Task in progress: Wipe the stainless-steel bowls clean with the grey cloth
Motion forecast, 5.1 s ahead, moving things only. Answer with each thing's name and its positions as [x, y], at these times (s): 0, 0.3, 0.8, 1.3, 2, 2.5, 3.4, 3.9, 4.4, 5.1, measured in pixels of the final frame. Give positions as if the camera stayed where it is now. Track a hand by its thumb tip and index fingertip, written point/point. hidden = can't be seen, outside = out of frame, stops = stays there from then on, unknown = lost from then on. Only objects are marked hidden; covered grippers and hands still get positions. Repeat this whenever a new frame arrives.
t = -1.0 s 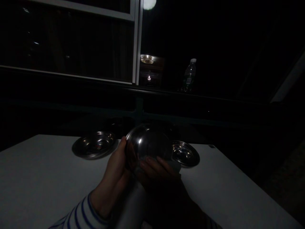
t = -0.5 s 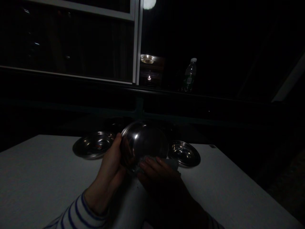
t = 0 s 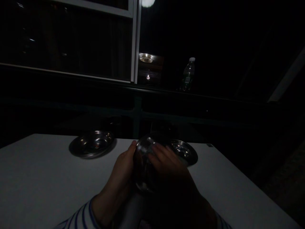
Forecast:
stainless-steel bowl: [153, 163] [151, 158] [151, 160] [146, 155] [152, 160] [150, 161] [152, 166] [151, 169] [153, 171] [138, 144]
grey cloth: [157, 153] [163, 164] [163, 166] [160, 167] [161, 167] [166, 145] [157, 152] [153, 153] [156, 152] [158, 161]
left hand: [138, 142]/[145, 149] [134, 140]/[138, 144] [135, 140]/[137, 146] [130, 138]/[133, 142] [138, 138]/[141, 147] [135, 139]/[139, 144] [140, 141]/[145, 148] [142, 142]/[144, 154] [146, 144]/[149, 157] [118, 132]/[122, 133]
right hand: [154, 168]/[146, 158] [143, 180]/[135, 174] [142, 179]/[135, 170] [140, 183]/[131, 180] [138, 187]/[130, 178] [173, 156]/[164, 144] [161, 164]/[152, 154] [152, 169]/[145, 159] [156, 169]/[150, 157] [142, 182]/[134, 176]

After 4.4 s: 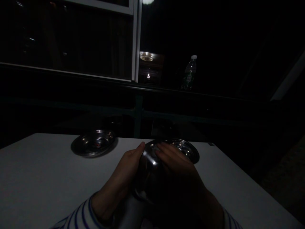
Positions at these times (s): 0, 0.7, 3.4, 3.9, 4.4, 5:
stainless-steel bowl: [155, 170] [139, 143] hidden hidden [146, 142] [146, 143]
grey cloth: [158, 151] [160, 160] [163, 158] [163, 156] [160, 151] [164, 147]
left hand: [147, 143]/[150, 156] [119, 131]/[124, 132] unknown
right hand: [158, 168]/[152, 155] [144, 181]/[136, 174] [155, 172]/[146, 167] [155, 170]/[146, 164] [162, 165]/[153, 157] [168, 162]/[159, 148]

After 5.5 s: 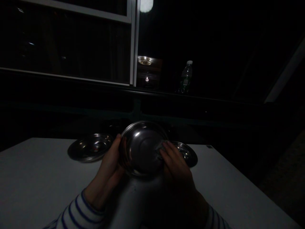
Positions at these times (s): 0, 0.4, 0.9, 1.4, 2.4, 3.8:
stainless-steel bowl: [144, 149] [150, 158] [153, 165] [153, 165] [152, 160] [154, 168]
grey cloth: [161, 150] [164, 147] [167, 162] [158, 152] [161, 166] [161, 149]
left hand: [124, 138]/[129, 137] [132, 140]/[139, 142] [142, 142]/[147, 153] [141, 142]/[145, 154] [135, 141]/[142, 154] [138, 143]/[149, 161]
right hand: [167, 163]/[158, 150] [172, 160]/[162, 146] [147, 178]/[139, 168] [161, 166]/[153, 154] [138, 184]/[132, 175] [165, 161]/[156, 150]

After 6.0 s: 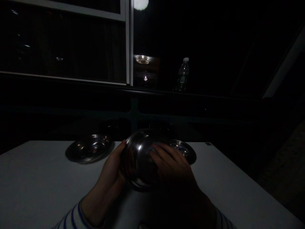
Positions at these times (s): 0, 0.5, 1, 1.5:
grey cloth: [154, 150] [156, 149] [159, 152] [149, 162]
right hand: [155, 167]/[147, 156] [160, 159]/[154, 150] [163, 160]/[155, 154] [155, 168]/[149, 158]

